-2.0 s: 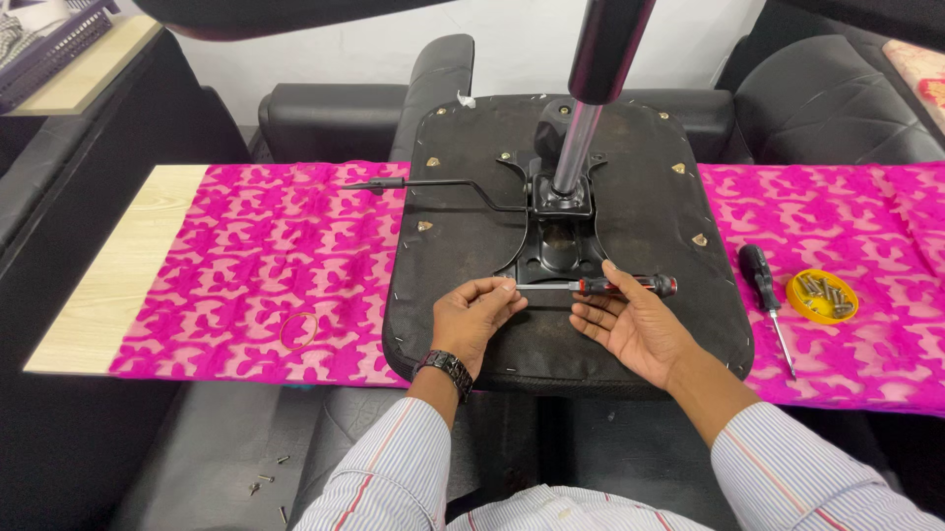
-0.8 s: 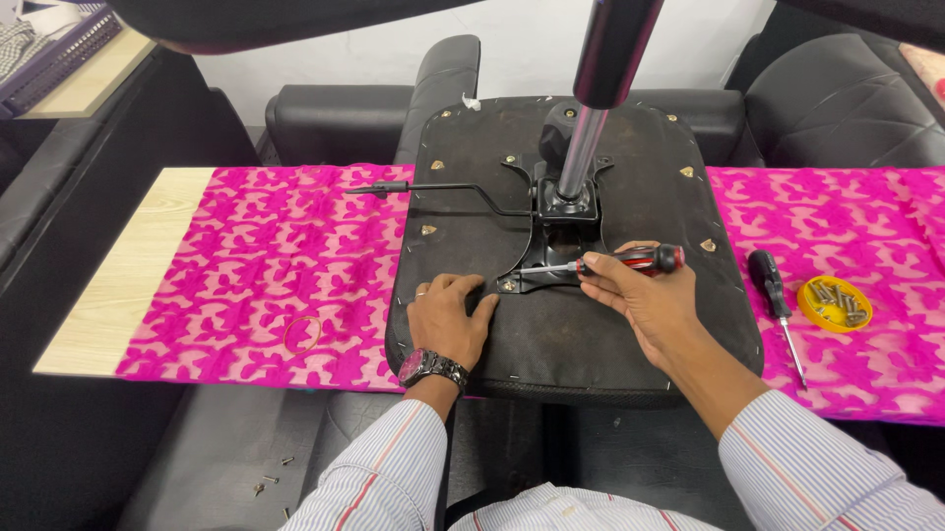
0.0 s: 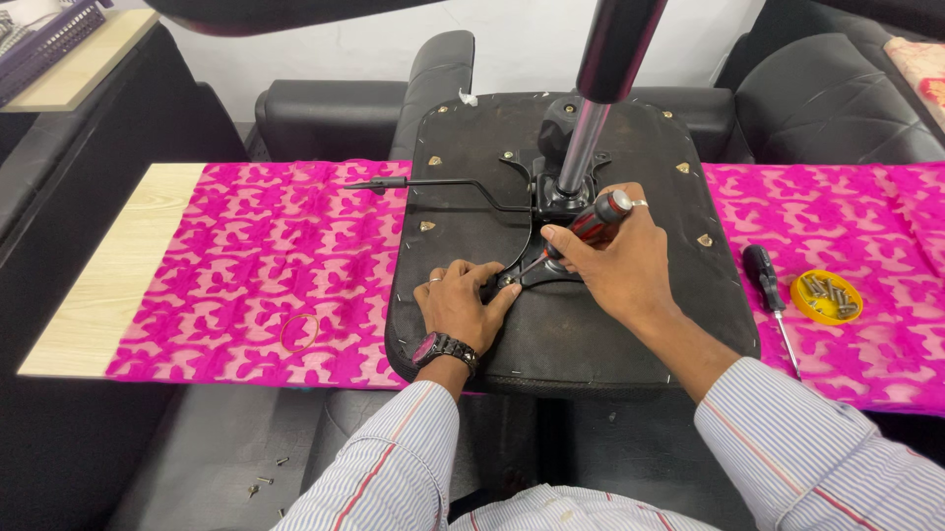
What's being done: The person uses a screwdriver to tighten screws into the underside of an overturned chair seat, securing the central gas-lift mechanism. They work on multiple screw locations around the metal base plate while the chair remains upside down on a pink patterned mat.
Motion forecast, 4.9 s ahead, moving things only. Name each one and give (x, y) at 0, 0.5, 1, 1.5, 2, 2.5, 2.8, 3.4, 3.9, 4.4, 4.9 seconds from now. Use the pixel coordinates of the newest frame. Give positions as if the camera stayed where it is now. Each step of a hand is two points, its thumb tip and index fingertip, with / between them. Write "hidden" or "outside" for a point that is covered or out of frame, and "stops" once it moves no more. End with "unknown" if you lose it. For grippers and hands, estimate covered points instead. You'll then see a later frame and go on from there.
red and black handled screwdriver: (576, 236) (601, 248) (625, 272) (615, 278) (612, 285) (600, 278) (606, 286) (477, 233) (563, 253) (585, 272) (579, 274)
left hand: (517, 288)/(498, 270) (513, 287)/(498, 268) (498, 283)/(495, 271) (520, 313)/(475, 273) (525, 314)/(483, 270) (542, 266)/(532, 253) (569, 310)/(571, 314) (474, 251)/(482, 276) (531, 270)/(536, 291) (377, 177)/(352, 166) (356, 173)/(361, 180)
right hand: (549, 229)/(595, 208) (632, 221)/(613, 242) (664, 256)/(645, 273) (651, 261)/(634, 276) (640, 269)/(632, 282) (632, 272)/(626, 284) (616, 259)/(625, 275) (590, 268)/(590, 275) (562, 249)/(553, 262) (590, 261)/(574, 266) (583, 263)/(568, 269)

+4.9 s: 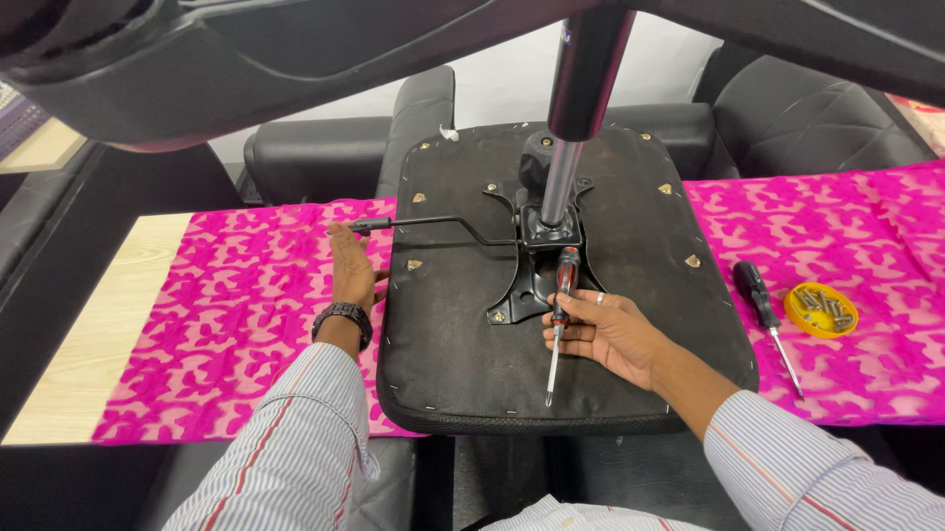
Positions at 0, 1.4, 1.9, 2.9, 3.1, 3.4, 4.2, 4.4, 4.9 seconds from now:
red and black handled screwdriver: (561, 307) (563, 308) (564, 305) (563, 309) (563, 307) (564, 307) (561, 309) (563, 317) (644, 269)
left hand: (334, 222)/(343, 225) (352, 243)/(346, 223) (356, 211)/(363, 234) (372, 208)/(346, 238) (369, 215)/(362, 253) (367, 214)/(344, 248) stops
right hand: (564, 296)/(550, 301) (563, 297)/(552, 304) (565, 295)/(554, 302) (565, 298)/(554, 304) (565, 297)/(554, 303) (567, 296)/(555, 303) (564, 299)/(554, 306) (555, 316)/(561, 319) (627, 272)/(649, 261)

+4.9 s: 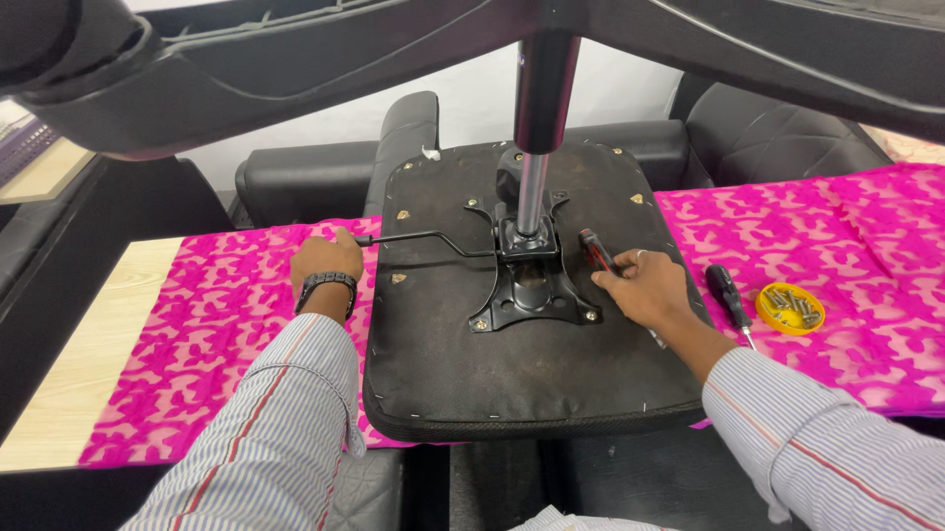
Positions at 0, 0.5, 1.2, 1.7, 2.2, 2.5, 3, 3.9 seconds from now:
red and black handled screwdriver: (614, 274) (586, 280) stops
right hand: (596, 278)/(618, 266) (559, 218)/(582, 187) (487, 131)/(499, 112) (490, 61)/(499, 48) (490, 50)/(497, 61) (496, 48)/(506, 55) (498, 44)/(517, 50) (493, 54)/(496, 62)

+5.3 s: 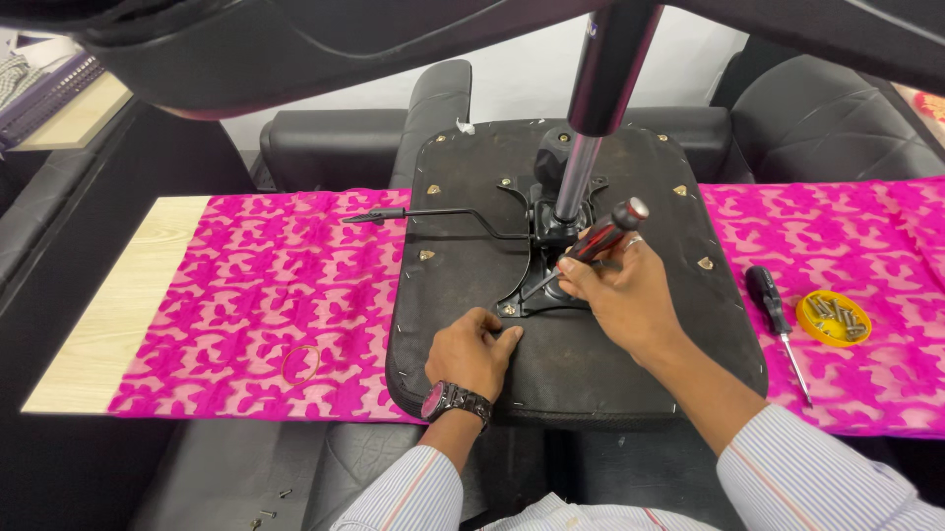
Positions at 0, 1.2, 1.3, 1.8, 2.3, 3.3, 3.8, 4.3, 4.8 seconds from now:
red and black handled screwdriver: (585, 251) (526, 260) stops
left hand: (517, 332)/(495, 329) (517, 309)/(510, 302) (516, 307)/(510, 305) (516, 307)/(510, 304) (514, 308)/(510, 307) (516, 309)/(513, 303) (521, 308)/(512, 304) (523, 311)/(511, 312) (521, 309)/(506, 309)
right hand: (566, 259)/(580, 251) (514, 274)/(527, 261) (511, 274)/(527, 259) (505, 271)/(522, 262) (503, 277)/(517, 249) (502, 275)/(526, 241) (514, 268)/(531, 230) (510, 272)/(523, 242) (505, 268)/(524, 242)

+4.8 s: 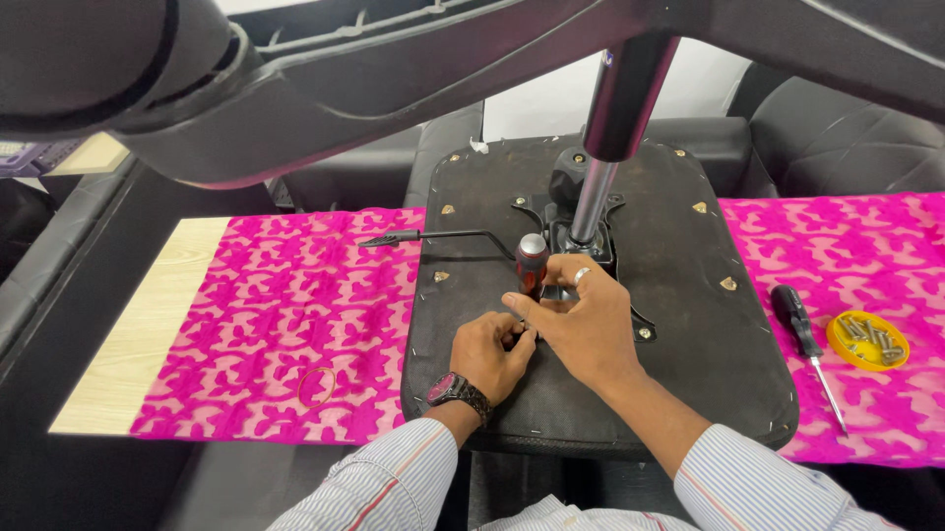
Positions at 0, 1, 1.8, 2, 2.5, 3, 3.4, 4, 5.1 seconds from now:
red and black handled screwdriver: (529, 285) (533, 277) (537, 273) (535, 270) (535, 268) (538, 269) (534, 269) (534, 259) (528, 265)
right hand: (513, 296)/(533, 269) (513, 292)/(536, 254) (508, 284)/(551, 224) (514, 284)/(547, 226) (524, 285)/(548, 211) (523, 279)/(558, 191) (516, 277)/(532, 212) (519, 270)/(533, 207) (508, 278)/(519, 211)

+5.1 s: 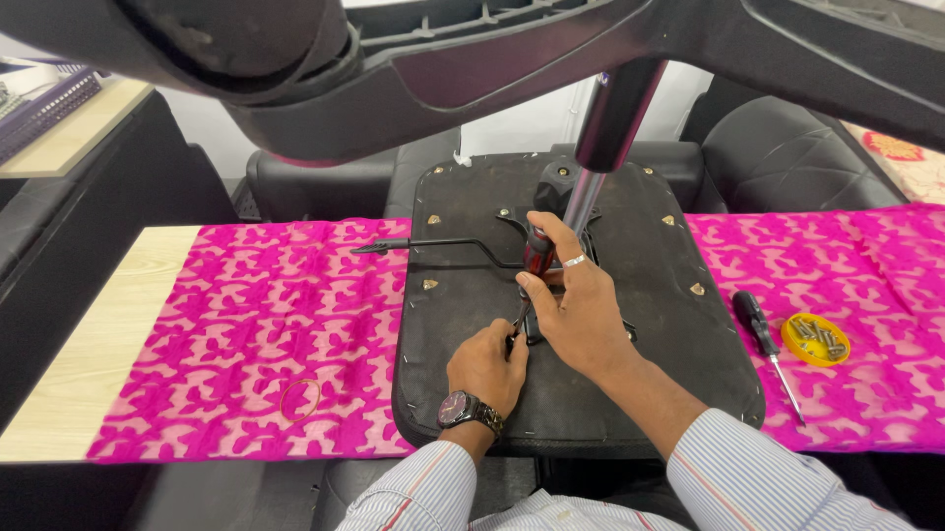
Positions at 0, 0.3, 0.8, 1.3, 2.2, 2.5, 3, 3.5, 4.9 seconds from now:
red and black handled screwdriver: (534, 267) (541, 266) (535, 265) (524, 263) (535, 283) (540, 278) (532, 277) (525, 285) (520, 289)
right hand: (521, 277)/(535, 213) (530, 276)/(545, 212) (517, 266)/(532, 210) (515, 265)/(513, 207) (536, 290)/(535, 229) (532, 288)/(542, 230) (521, 284)/(526, 230) (557, 144)/(507, 157) (506, 259)/(517, 227)

